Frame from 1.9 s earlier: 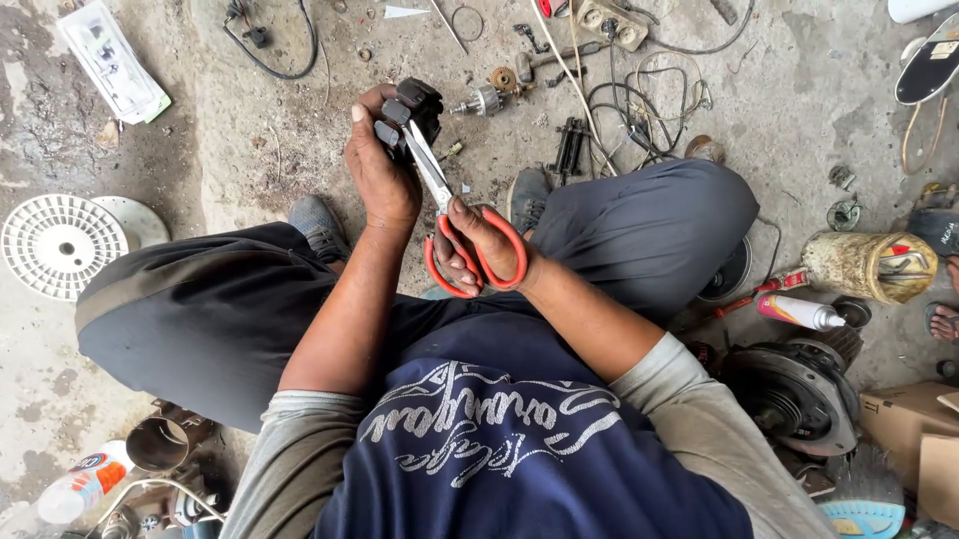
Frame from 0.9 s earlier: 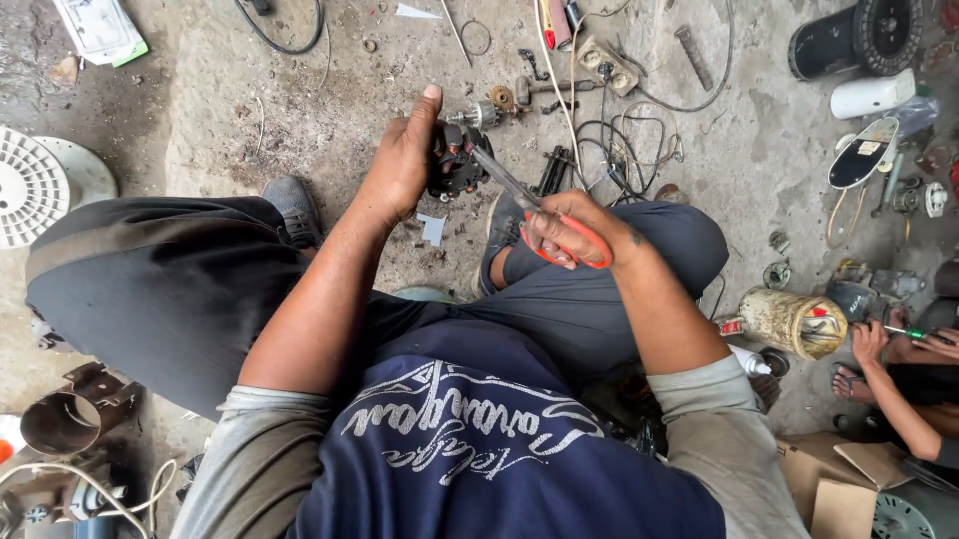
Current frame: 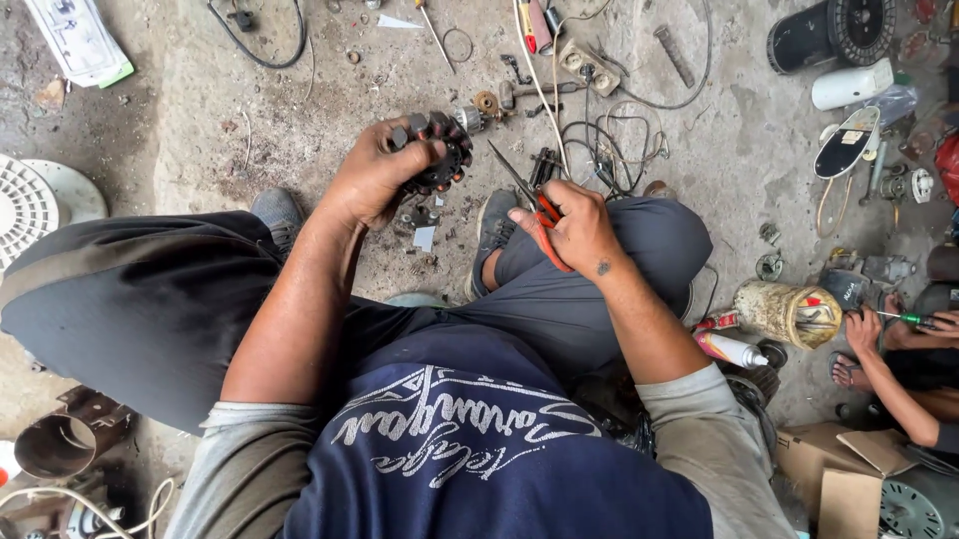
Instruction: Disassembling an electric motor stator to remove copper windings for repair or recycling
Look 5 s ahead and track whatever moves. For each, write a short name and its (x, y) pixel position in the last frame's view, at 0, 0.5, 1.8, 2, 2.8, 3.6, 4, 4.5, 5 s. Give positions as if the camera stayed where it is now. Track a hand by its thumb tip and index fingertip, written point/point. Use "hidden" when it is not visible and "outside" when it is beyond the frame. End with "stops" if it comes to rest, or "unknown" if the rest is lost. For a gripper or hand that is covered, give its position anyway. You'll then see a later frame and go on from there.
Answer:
black round motor stator: (430, 151) (438, 157) (423, 160) (419, 147) (387, 153) (367, 122) (393, 143) (383, 146) (391, 160)
red-handled scissors: (535, 205) (535, 232) (520, 196) (527, 180) hidden hidden hidden hidden hidden
left hand: (445, 148)/(440, 140) (461, 186)/(434, 170) (442, 174)/(422, 154) (428, 145)/(412, 138) (356, 100)/(379, 130) (379, 86)/(360, 97) (413, 115)/(388, 131) (397, 103)/(383, 131) (422, 109)/(403, 141)
right hand: (515, 214)/(550, 220) (523, 243)/(538, 264) (495, 204)/(524, 208) (504, 184)/(529, 204) (660, 106)/(675, 78) (506, 229)/(493, 232) (450, 198)/(471, 209) (526, 239)/(479, 216) (495, 128)/(483, 134)

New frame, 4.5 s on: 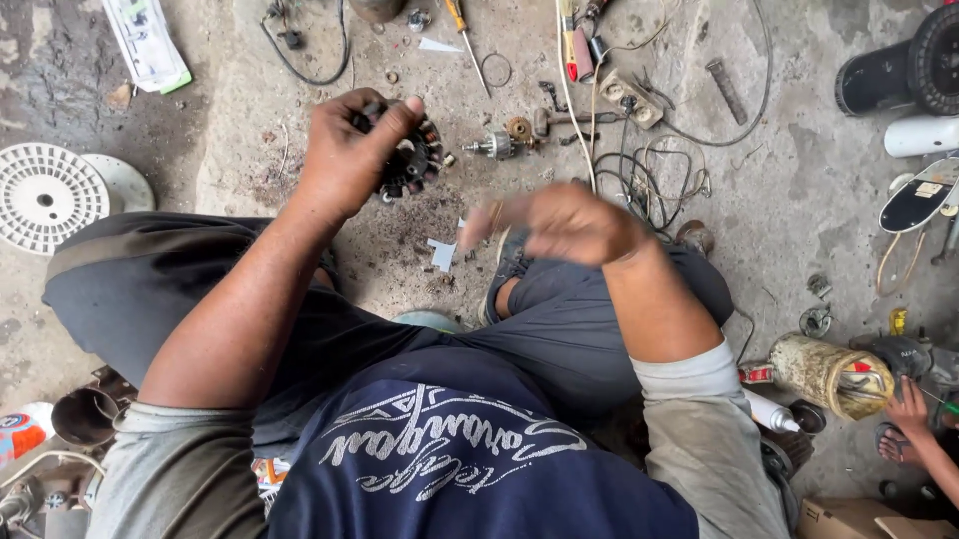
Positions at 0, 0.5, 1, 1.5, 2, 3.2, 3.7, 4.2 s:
black round motor stator: (399, 150) (403, 163) (397, 150) (387, 152) (392, 164) (386, 146) (400, 156) (379, 138)
coil of copper wire: hidden hidden hidden hidden hidden (493, 179) (501, 81) (475, 221)
left hand: (415, 109)/(401, 135) (436, 115)/(417, 145) (419, 115)/(407, 137) (414, 106)/(396, 135) (412, 119)/(397, 147) (402, 107)/(393, 123) (418, 120)/(406, 140) (381, 90)/(379, 112)
right hand: (530, 251)/(481, 224) (512, 137)/(499, 143) (454, 198)/(464, 196) (517, 134)/(505, 145) (471, 167)/(469, 163) (505, 191)/(494, 197) (500, 144)/(488, 80) (484, 224)/(490, 231)

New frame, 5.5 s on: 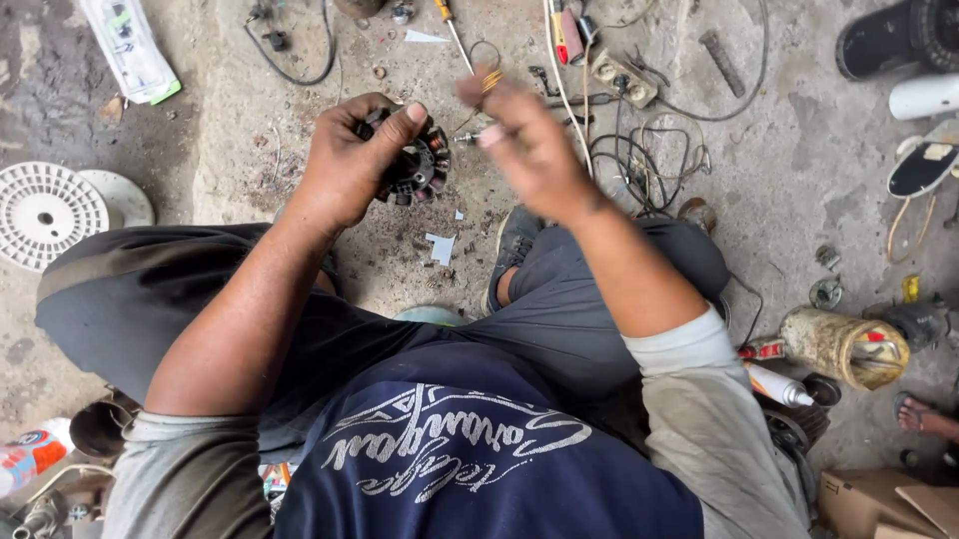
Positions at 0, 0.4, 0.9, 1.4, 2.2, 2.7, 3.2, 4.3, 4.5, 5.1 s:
black round motor stator: (406, 156) (401, 156) (383, 136) (390, 176) (364, 168) (341, 152) (334, 169) (396, 140) (403, 140) (393, 136)
coil of copper wire: (487, 84) (491, 129) (496, 192) hidden hidden hidden (468, 154) (484, 223) (495, 70) (459, 189)
left hand: (416, 116)/(409, 135) (410, 114)/(402, 133) (401, 114)/(383, 117) (388, 130)/(386, 142) (371, 124)/(355, 139) (330, 99)/(322, 111) (336, 120)/(323, 136) (405, 96)/(390, 121) (412, 90)/(401, 121) (408, 89)/(383, 125)
right hand: (486, 139)/(469, 94) (484, 164)/(504, 181) (523, 225)/(486, 221) (489, 148)/(511, 170) (431, 196)/(434, 181) (448, 218)/(472, 229) (492, 187)/(466, 149) (500, 227)/(479, 239) (499, 111)/(468, 73) (464, 189)/(460, 202)

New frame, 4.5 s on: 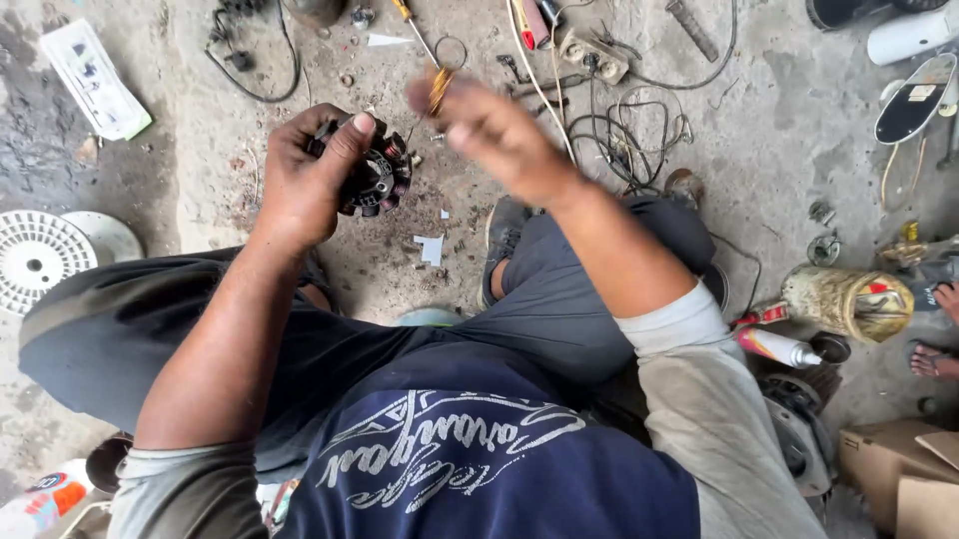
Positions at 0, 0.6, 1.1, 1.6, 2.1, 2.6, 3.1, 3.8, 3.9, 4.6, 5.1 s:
black round motor stator: (364, 166) (354, 164) (365, 167) (357, 158) (367, 163) (361, 144) (367, 139) (376, 153) (376, 155) (403, 196) (397, 195)
coil of copper wire: (437, 91) (427, 206) (471, 116) (417, 180) (463, 148) (419, 81) (433, 88) (436, 129) (435, 132) (449, 146) (465, 169)
left hand: (366, 119)/(361, 148) (362, 118)/(344, 154) (373, 130)/(366, 152) (374, 114)/(364, 139) (378, 121)/(369, 145) (349, 94)/(351, 128) (343, 101)/(356, 121) (401, 148)/(371, 109) (399, 150)/(369, 114) (404, 164)/(405, 157) (392, 154)/(397, 168)
right hand: (447, 129)/(413, 97) (431, 206)/(430, 218) (476, 107)/(476, 124) (429, 191)/(439, 194) (478, 131)/(460, 152) (434, 137)/(409, 65) (444, 136)/(426, 91) (437, 146)/(435, 136) (433, 150)/(433, 139) (445, 164)/(456, 156) (462, 180)/(474, 186)

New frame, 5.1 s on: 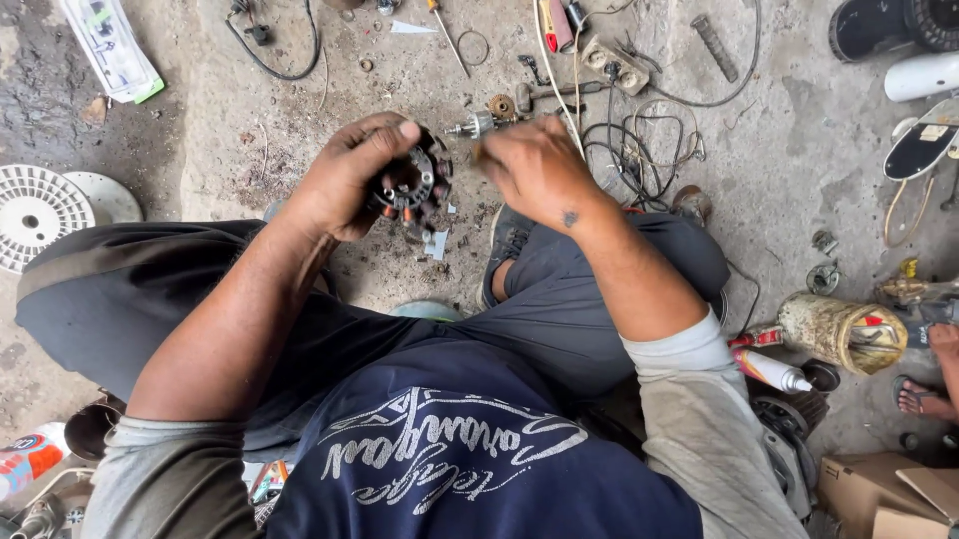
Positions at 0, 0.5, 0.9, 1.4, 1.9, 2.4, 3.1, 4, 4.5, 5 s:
black round motor stator: (409, 175) (398, 147) (394, 150) (392, 143) (395, 141) (399, 155) (395, 184) (385, 154) (413, 212) (391, 136)
coil of copper wire: (478, 153) (494, 109) (523, 154) (468, 95) (514, 119) (527, 216) (500, 105) (463, 85) (518, 101) (467, 37)
left hand: (408, 131)/(411, 146) (376, 104)/(380, 123) (395, 108)/(399, 117) (367, 98)/(384, 116) (378, 94)/(385, 119) (405, 119)/(402, 128) (398, 137)/(407, 161) (387, 92)/(398, 115) (440, 177)/(439, 177) (391, 88)/(399, 111)
right hand: (474, 164)/(485, 172) (524, 112)/(490, 102) (543, 163)/(526, 173) (480, 129)/(461, 88) (537, 123)/(513, 115) (554, 224)/(526, 222) (526, 110)/(512, 105) (477, 113)/(464, 78) (544, 83)/(516, 92) (475, 94)/(470, 38)

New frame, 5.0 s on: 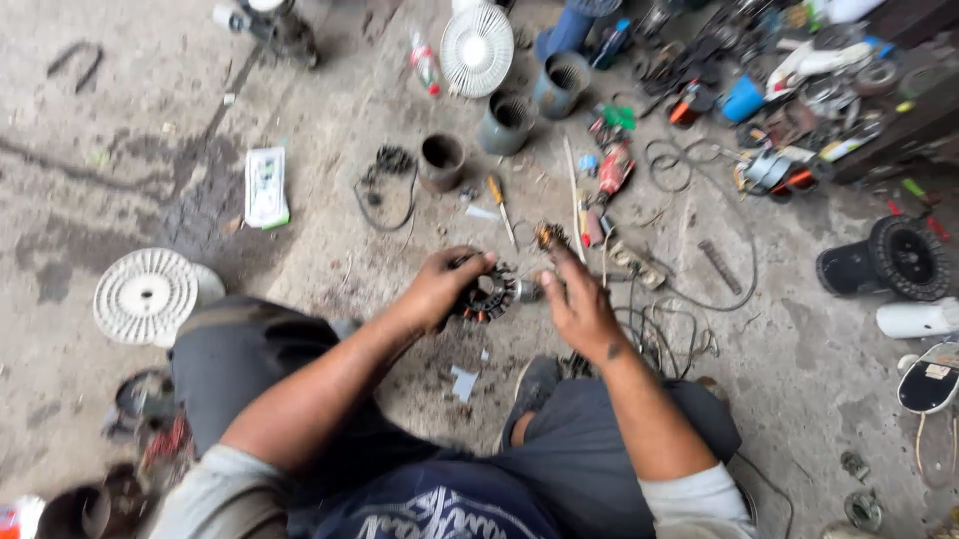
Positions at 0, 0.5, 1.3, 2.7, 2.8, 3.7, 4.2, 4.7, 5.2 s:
black round motor stator: (482, 287) (479, 294) (468, 261) (474, 261) (482, 278) (481, 291) (468, 276) (478, 299) (473, 286)
coil of copper wire: (550, 238) (560, 255) (543, 238) (542, 257) (542, 251) (518, 280) (542, 255) (546, 239) (557, 259)
left hand: (494, 258)/(490, 273) (489, 257)/(489, 277) (475, 237)/(475, 238) (466, 213)/(471, 233) (488, 235)/(488, 251) (483, 256)/(481, 272) (471, 240)/(472, 254) (499, 268)/(490, 268) (476, 251)/(477, 267)
right hand: (549, 272)/(551, 239) (582, 257)/(550, 252) (521, 280)/(535, 239) (529, 291)/(532, 261) (542, 280)/(538, 255) (520, 309)/(518, 296) (527, 291)/(533, 258) (548, 268)/(541, 239) (565, 269)/(553, 265)

